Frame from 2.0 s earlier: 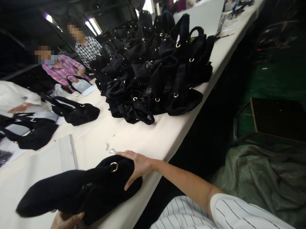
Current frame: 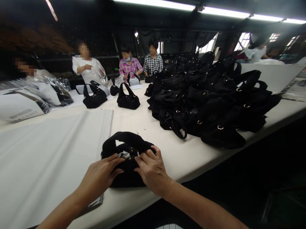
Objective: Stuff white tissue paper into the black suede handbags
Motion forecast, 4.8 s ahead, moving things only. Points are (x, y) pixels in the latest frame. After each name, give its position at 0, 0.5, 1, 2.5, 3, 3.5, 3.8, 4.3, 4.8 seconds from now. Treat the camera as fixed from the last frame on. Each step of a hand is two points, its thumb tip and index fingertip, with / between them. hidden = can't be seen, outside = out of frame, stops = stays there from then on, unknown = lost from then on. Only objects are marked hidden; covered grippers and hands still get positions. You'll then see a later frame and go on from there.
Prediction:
black suede handbag: (128, 162) (130, 162) (131, 164) hidden (131, 167) (135, 172) (135, 174) (134, 176) (130, 181)
left hand: (121, 167)/(124, 161) (98, 168)/(121, 157) (109, 168)/(125, 159) unknown
right hand: (134, 167)/(135, 159) (133, 171)/(134, 170) (141, 170)/(137, 165) unknown

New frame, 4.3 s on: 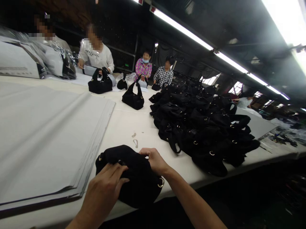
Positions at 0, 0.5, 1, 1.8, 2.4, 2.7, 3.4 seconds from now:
black suede handbag: (130, 176) (126, 180) (124, 183) (118, 188) (117, 188) (115, 202) (119, 199)
left hand: (124, 173)/(127, 169) (123, 181)/(125, 179) (122, 184)/(125, 187) (112, 186)/(117, 195) (111, 196)/(115, 208) (116, 201)/(120, 199) (121, 197)/(127, 191)
right hand: (137, 163)/(134, 162) (135, 167)/(131, 163) (133, 168)/(130, 165) (129, 173)/(128, 171) (127, 178)/(128, 171) (125, 187)/(127, 176) (134, 188)/(133, 179)

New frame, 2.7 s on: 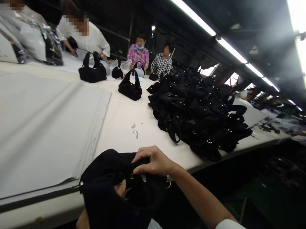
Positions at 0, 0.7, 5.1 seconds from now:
black suede handbag: (122, 190) (141, 184) (137, 87)
left hand: (122, 188)/(126, 186) (127, 184)/(132, 179) unknown
right hand: (132, 175)/(132, 165) (140, 175)/(138, 167) (203, 107)/(206, 107)

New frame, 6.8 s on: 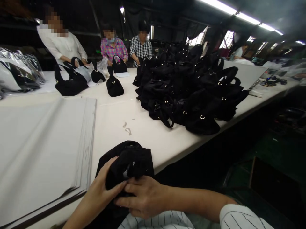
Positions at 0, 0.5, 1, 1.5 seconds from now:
black suede handbag: (125, 175) (125, 176) (116, 182) (121, 165)
left hand: (123, 175)/(118, 156) (119, 174)/(111, 165) unknown
right hand: (127, 205)/(116, 199) (153, 157)/(142, 157) (153, 197)/(156, 189) (149, 165)/(150, 156)

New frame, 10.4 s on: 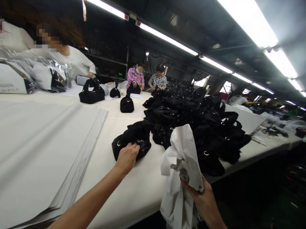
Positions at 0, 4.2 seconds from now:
black suede handbag: (131, 141) (114, 188)
left hand: (132, 151)/(137, 153) (95, 188)/(99, 187)

